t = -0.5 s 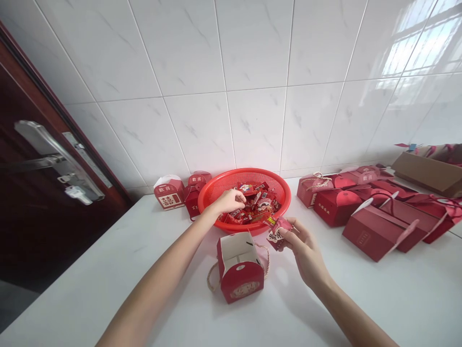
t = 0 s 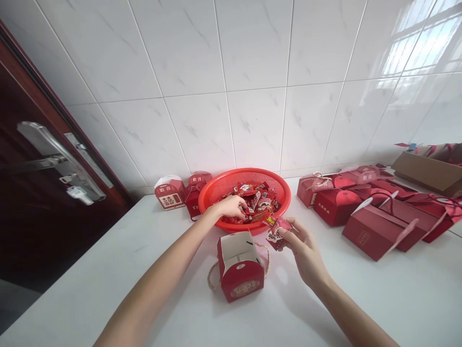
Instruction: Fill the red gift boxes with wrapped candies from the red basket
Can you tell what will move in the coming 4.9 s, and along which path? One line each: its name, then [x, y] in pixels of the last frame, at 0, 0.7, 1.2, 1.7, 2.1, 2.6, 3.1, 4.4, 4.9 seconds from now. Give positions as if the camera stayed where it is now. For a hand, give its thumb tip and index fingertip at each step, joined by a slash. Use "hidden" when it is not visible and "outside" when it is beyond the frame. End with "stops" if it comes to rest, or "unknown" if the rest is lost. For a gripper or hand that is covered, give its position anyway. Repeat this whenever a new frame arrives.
red gift box with rope handles: [240, 268] [240, 268] [240, 268] [240, 268] [240, 268] [240, 268] [240, 268] [242, 274] [243, 284]
bunch of red wrapped candies: [277, 232] [278, 231] [278, 231] [279, 231] [278, 232] [277, 232] [277, 233] [273, 234] [248, 250]
right hand: [279, 226]/[277, 229] [281, 225]/[278, 228] [280, 225]/[279, 228] [280, 225]/[278, 227] [280, 226]/[278, 229] [279, 226]/[278, 228] [278, 227]/[276, 228] [277, 231]/[274, 229] [250, 253]/[248, 251]

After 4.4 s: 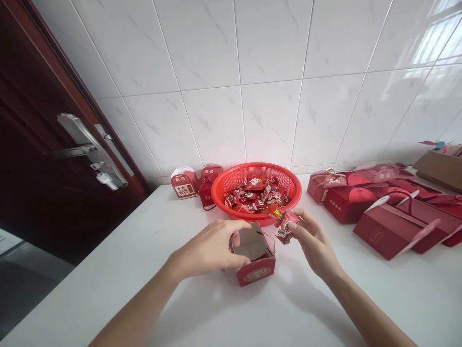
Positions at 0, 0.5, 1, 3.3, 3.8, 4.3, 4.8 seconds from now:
red gift box with rope handles: [253, 258] [254, 266] [251, 261] [246, 266] [246, 263] [250, 262] [268, 261]
bunch of red wrapped candies: [284, 224] [260, 236] [248, 255] hidden hidden hidden hidden
left hand: [249, 261]/[253, 235] [246, 269]/[244, 249] [243, 221]/[248, 235] [232, 249]/[229, 252] [243, 255]/[239, 256] [245, 255]/[235, 248] [251, 266]/[258, 227]
right hand: [289, 221]/[286, 220] [262, 239]/[260, 237] [258, 250]/[257, 248] [248, 267]/[247, 262] [255, 247]/[257, 241] [255, 237]/[272, 252] [295, 223]/[292, 228]

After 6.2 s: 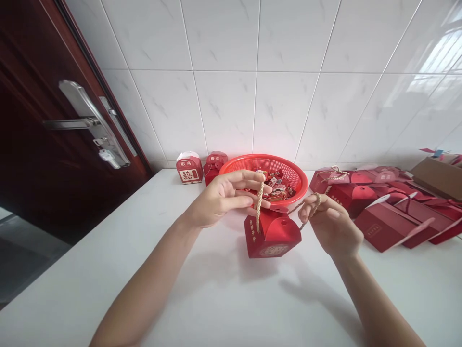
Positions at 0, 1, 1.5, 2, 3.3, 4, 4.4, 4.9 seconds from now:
red gift box with rope handles: [271, 232] [279, 240] [283, 239] [288, 239] [354, 224] [361, 230] stops
left hand: [256, 201]/[266, 183] [285, 224]/[300, 217] [288, 240]/[286, 213] [287, 240]/[294, 221] [296, 274]/[303, 280] [285, 255]/[292, 262] [221, 178]/[226, 181] [202, 164]/[198, 160]
right hand: [330, 209]/[309, 201] [283, 223]/[279, 224] [291, 214]/[295, 222] [295, 209]/[297, 216] [363, 193]/[367, 196] [316, 202]/[312, 203] [256, 245]/[251, 251] [249, 254]/[245, 262]

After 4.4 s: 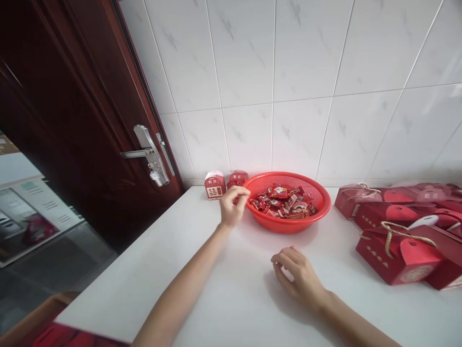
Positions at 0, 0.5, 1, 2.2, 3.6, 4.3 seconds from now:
red gift box with cream label and white interior: [215, 186] [214, 183] [213, 191] [279, 252] [275, 258] [274, 257]
left hand: [244, 194]/[248, 197] [226, 181]/[222, 178] [207, 179]/[206, 183] [263, 237]/[263, 245] [274, 282]/[269, 236] [249, 251]/[255, 230]
right hand: [278, 262]/[273, 268] [271, 272]/[267, 280] [271, 272]/[266, 280] [309, 234]/[301, 225] [284, 261]/[284, 236] [283, 254]/[284, 237]

